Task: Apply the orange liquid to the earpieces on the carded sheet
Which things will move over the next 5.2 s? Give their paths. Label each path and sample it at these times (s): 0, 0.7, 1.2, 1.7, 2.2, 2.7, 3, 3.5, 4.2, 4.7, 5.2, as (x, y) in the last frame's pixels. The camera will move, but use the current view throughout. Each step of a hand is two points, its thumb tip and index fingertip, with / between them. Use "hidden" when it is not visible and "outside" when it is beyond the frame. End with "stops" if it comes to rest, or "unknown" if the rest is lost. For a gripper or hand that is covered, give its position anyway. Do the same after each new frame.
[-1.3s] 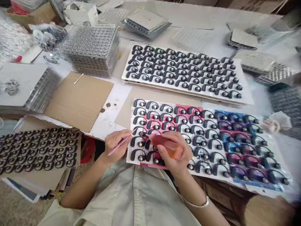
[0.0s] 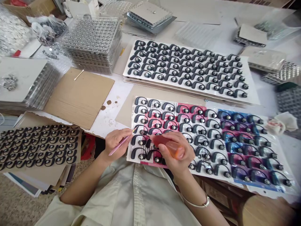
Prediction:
orange squeeze bottle: (168, 146) (167, 146) (168, 145) (167, 145) (166, 145) (165, 146) (163, 147) (159, 149) (191, 145) (205, 130) (192, 143)
thin pink pick tool: (121, 144) (121, 144) (121, 144) (121, 144) (120, 144) (120, 144) (121, 144) (121, 144) (107, 165) (121, 142) (135, 153)
pink, white and blue carded sheet of earpieces: (205, 140) (205, 140) (205, 140) (205, 140) (205, 140) (205, 140) (205, 140) (205, 140) (205, 140) (214, 142) (213, 138)
left hand: (132, 137)/(133, 134) (133, 136)/(133, 134) (132, 136)/(132, 134) (132, 137)/(132, 134) (132, 137)/(132, 135) (132, 137)/(132, 135) (132, 136)/(133, 134) (132, 137)/(133, 135) (127, 158)/(128, 158) (134, 141)/(134, 139) (141, 141)/(146, 141)
right hand: (159, 143)/(164, 137) (159, 143)/(163, 138) (158, 144)/(163, 138) (157, 144)/(162, 137) (158, 145)/(162, 138) (156, 145)/(161, 138) (154, 146)/(159, 139) (151, 147)/(155, 140) (194, 143)/(183, 135) (217, 129)/(199, 127) (191, 144)/(185, 133)

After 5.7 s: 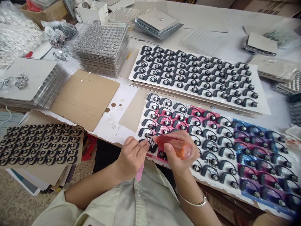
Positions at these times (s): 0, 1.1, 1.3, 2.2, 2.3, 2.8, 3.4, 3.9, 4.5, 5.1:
thin pink pick tool: (142, 163) (141, 163) (141, 163) (141, 163) (141, 164) (141, 164) (141, 164) (140, 164) (121, 143) (118, 136)
left hand: (146, 147)/(151, 147) (145, 147)/(150, 147) (145, 147)/(150, 147) (146, 147)/(150, 147) (146, 147)/(149, 147) (145, 147)/(149, 147) (145, 147)/(150, 147) (145, 147)/(149, 147) (132, 133)/(132, 132) (127, 129)/(127, 126)

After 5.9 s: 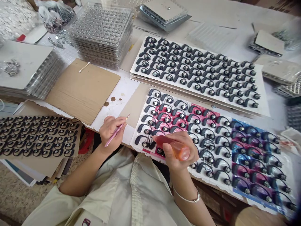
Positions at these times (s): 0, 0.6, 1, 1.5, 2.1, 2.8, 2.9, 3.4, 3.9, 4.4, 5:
orange squeeze bottle: (172, 146) (168, 147) (166, 147) (168, 147) (196, 147) (167, 151) (166, 151) (166, 152) (167, 153) (166, 153) (169, 152)
thin pink pick tool: (116, 132) (116, 131) (116, 132) (116, 133) (132, 174) (133, 178) stops
left hand: (126, 124)/(126, 122) (126, 124)/(126, 122) (125, 124)/(125, 122) (126, 126)/(126, 124) (139, 157)/(144, 158) stops
right hand: (162, 142)/(169, 139) (158, 142)/(166, 139) (155, 144)/(162, 138) (158, 143)/(165, 138) (198, 152)/(190, 136) (159, 150)/(162, 142) (158, 150)/(162, 141) (158, 152)/(161, 143) (157, 152)/(162, 145) (156, 152)/(162, 144) (160, 151)/(165, 143)

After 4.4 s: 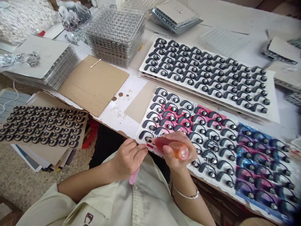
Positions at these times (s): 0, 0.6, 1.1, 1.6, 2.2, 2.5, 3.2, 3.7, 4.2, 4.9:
orange squeeze bottle: (171, 147) (174, 146) (172, 148) (175, 149) (176, 152) (176, 153) (177, 153) (176, 152) stops
thin pink pick tool: (137, 168) (136, 167) (135, 167) (135, 167) (132, 165) (113, 115) (112, 114) (112, 122) (128, 144) (128, 142)
left hand: (145, 152)/(148, 151) (143, 152)/(148, 151) (143, 152)/(148, 151) (143, 151)/(147, 152) (142, 149)/(147, 150) (122, 108)/(121, 107) (121, 109)/(120, 107) (126, 118)/(125, 116) (142, 143)/(144, 143) (141, 142)/(142, 142)
right hand: (161, 145)/(167, 138) (165, 144)/(170, 138) (162, 147)/(168, 140) (164, 148)/(171, 141) (165, 149)/(172, 144) (166, 149)/(172, 144) (166, 150)/(171, 145) (167, 150)/(171, 144) (167, 150)/(170, 143) (165, 149)/(168, 143)

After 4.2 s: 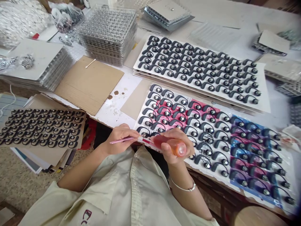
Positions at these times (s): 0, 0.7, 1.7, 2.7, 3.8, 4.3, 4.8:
orange squeeze bottle: (169, 144) (168, 144) (161, 151) (163, 158) (164, 152) (218, 159) (219, 154)
thin pink pick tool: (124, 140) (124, 138) (128, 134) (126, 136) (124, 139) (124, 142) (144, 163)
left hand: (138, 138)/(139, 138) (137, 137)/(138, 137) (138, 135)/(139, 136) (137, 136)/(138, 136) (138, 138)/(139, 137) (138, 140)/(140, 139) (152, 150)/(158, 153)
right hand: (161, 142)/(164, 136) (160, 142)/(163, 136) (151, 152)/(157, 142) (154, 161)/(160, 149) (156, 152)/(162, 142) (239, 171)/(221, 146) (217, 158)/(211, 142)

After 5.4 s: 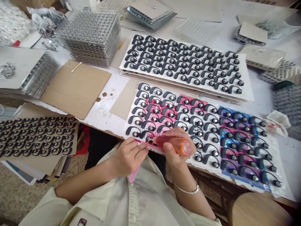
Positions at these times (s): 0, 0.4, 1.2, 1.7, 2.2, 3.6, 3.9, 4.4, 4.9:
orange squeeze bottle: (173, 144) (172, 144) (171, 150) (173, 152) (175, 153) (175, 158) (176, 159) stops
thin pink pick tool: (136, 168) (137, 169) (137, 169) (137, 169) (136, 168) (134, 165) (134, 164) (133, 163) (133, 161)
right hand: (163, 143)/(166, 136) (161, 142)/(165, 136) (159, 148)/(165, 140) (161, 149)/(167, 141) (163, 149)/(168, 142) (164, 157)/(172, 147) (165, 157)/(172, 148) stops

